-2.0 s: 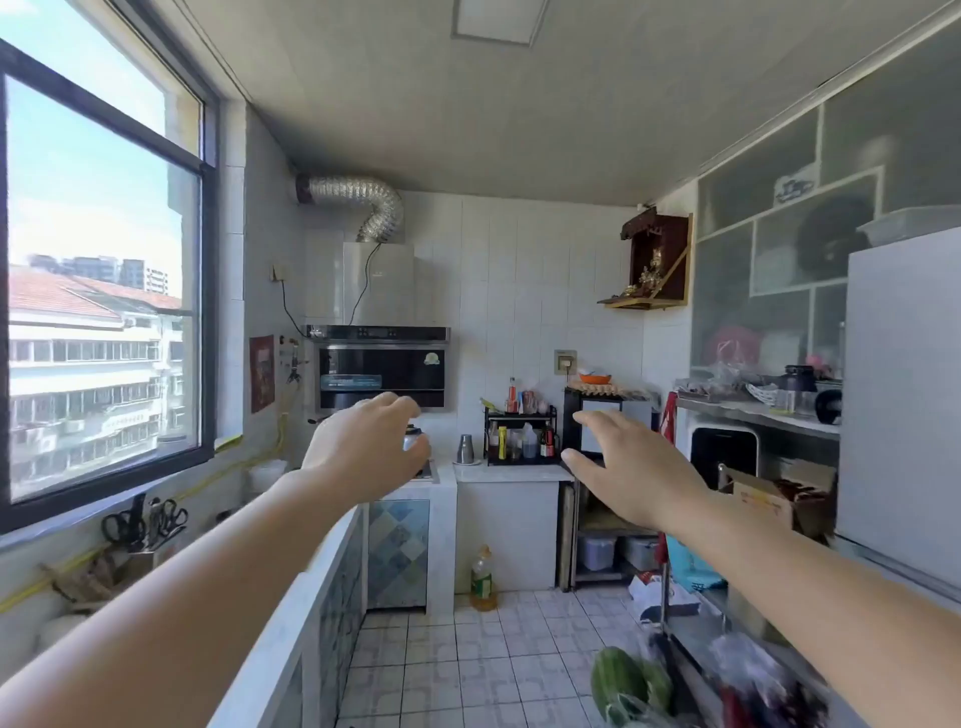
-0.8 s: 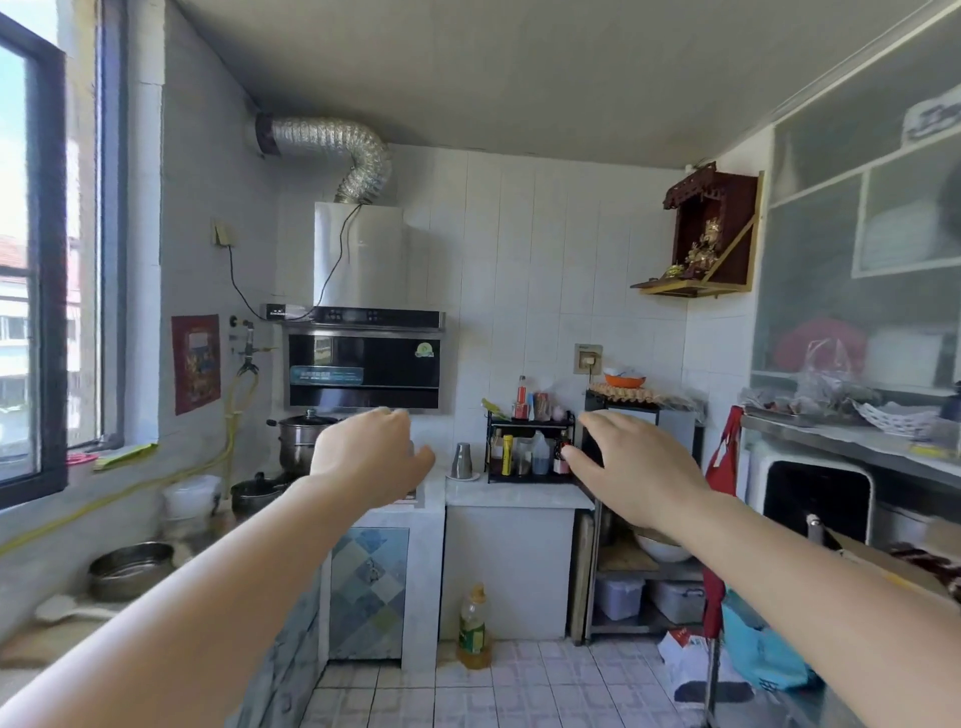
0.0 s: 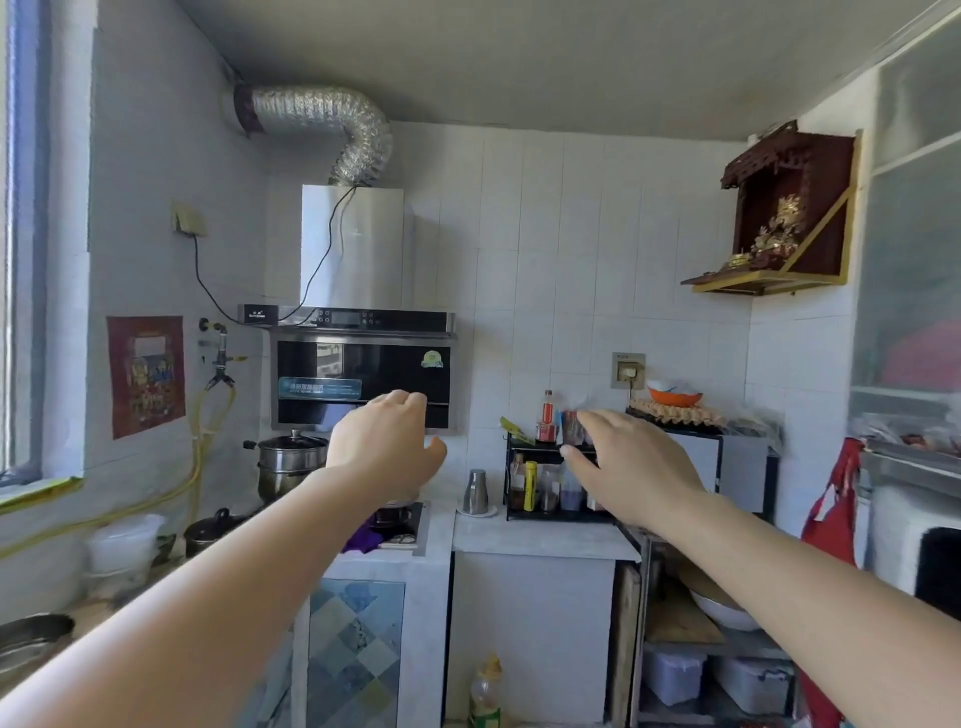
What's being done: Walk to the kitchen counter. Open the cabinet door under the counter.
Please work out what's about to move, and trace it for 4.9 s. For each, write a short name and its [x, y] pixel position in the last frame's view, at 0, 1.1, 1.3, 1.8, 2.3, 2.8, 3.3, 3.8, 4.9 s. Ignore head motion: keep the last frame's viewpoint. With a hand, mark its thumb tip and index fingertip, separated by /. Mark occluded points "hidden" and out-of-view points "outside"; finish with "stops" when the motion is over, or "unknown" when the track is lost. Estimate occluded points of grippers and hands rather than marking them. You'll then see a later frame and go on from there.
blue patterned cabinet door: [270, 698] [270, 698] [270, 698] [270, 698] [270, 698] [270, 698] [270, 698] [270, 698] [250, 701]
left hand: [436, 429]/[418, 402] [461, 398]/[447, 394] [432, 406]/[418, 405] [335, 411]/[317, 409] [259, 437]/[234, 435] [213, 486]/[185, 490] [217, 597]/[195, 607] [225, 714]/[209, 727] outside
right hand: [566, 439]/[579, 420] [528, 397]/[528, 391] [498, 405]/[496, 397] [401, 406]/[392, 392] [314, 420]/[301, 407] [265, 465]/[246, 455] [258, 559]/[248, 563] [260, 667]/[254, 673] outside

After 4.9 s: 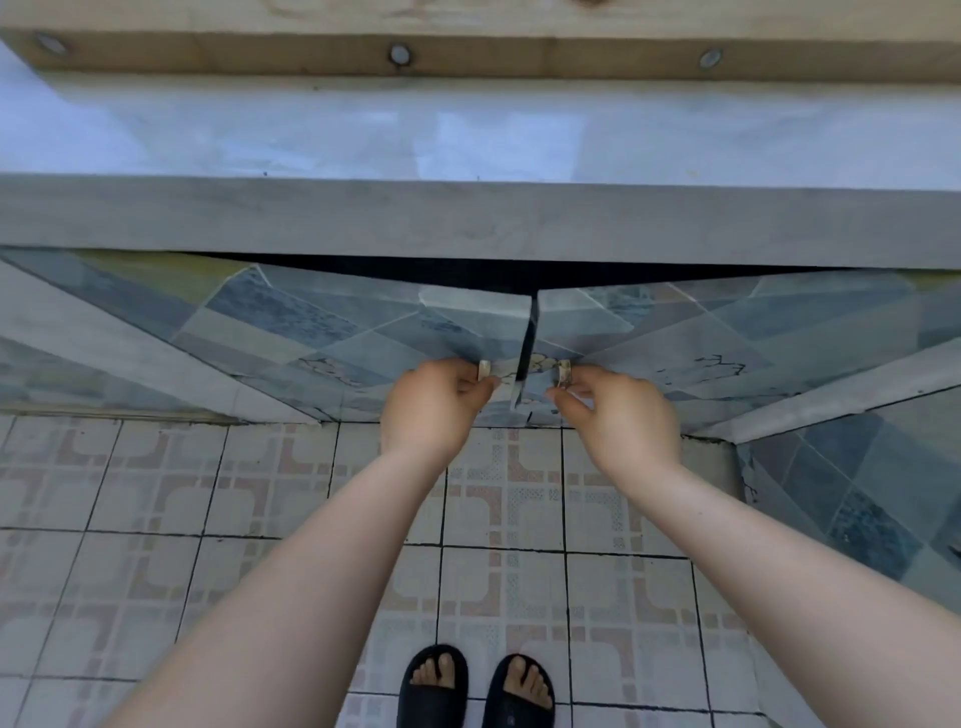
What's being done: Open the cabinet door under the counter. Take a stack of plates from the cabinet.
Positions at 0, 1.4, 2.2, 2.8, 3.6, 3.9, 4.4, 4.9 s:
blue patterned cabinet door: [353, 333] [173, 568] [163, 536] stops
blue patterned cabinet door: [713, 338] [814, 465] stops
left hand: [494, 369]/[482, 374] outside outside [360, 670]/[309, 566] [404, 437]/[372, 424] [392, 348]/[360, 341] [372, 291]/[346, 284] [362, 309]/[352, 276]
right hand: [554, 380]/[565, 381] outside/[797, 726] outside [527, 715]/[584, 567] [452, 420]/[489, 371] [458, 357]/[489, 322] [448, 279]/[460, 275] [462, 282]/[455, 264]

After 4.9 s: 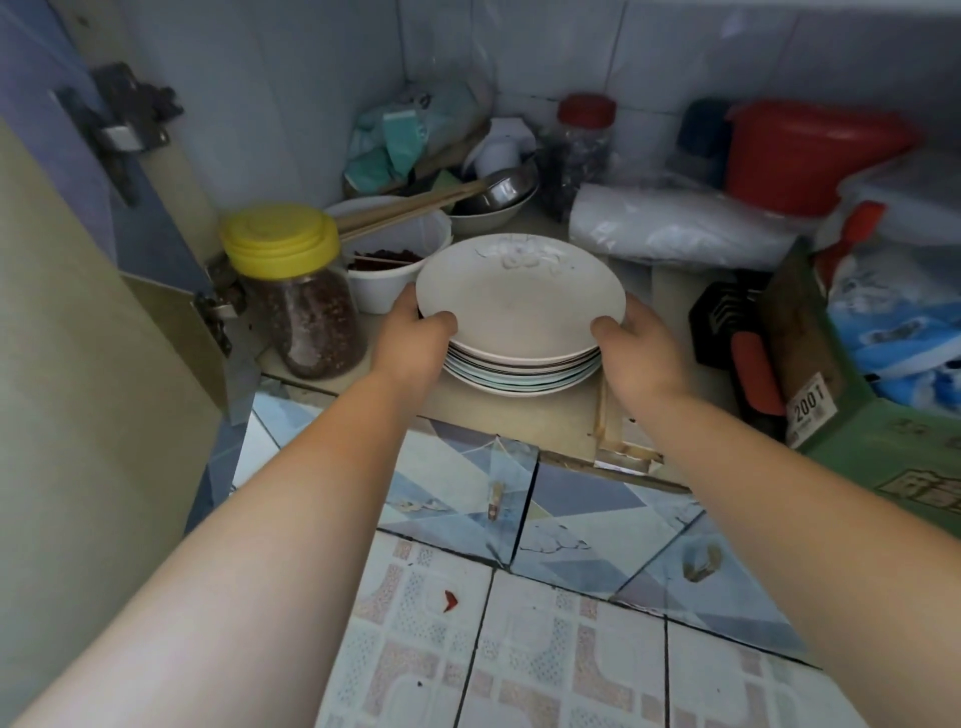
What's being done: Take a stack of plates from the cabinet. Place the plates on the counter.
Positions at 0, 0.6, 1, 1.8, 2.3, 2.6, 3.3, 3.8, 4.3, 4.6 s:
white plate with floral motif: [520, 296] [525, 270] [523, 283] hidden hidden hidden hidden hidden outside outside
left hand: [449, 321]/[448, 281] [441, 305]/[436, 254] [375, 335]/[383, 255] unknown
right hand: [601, 318]/[590, 298] [612, 291]/[606, 249] [670, 324]/[657, 269] unknown

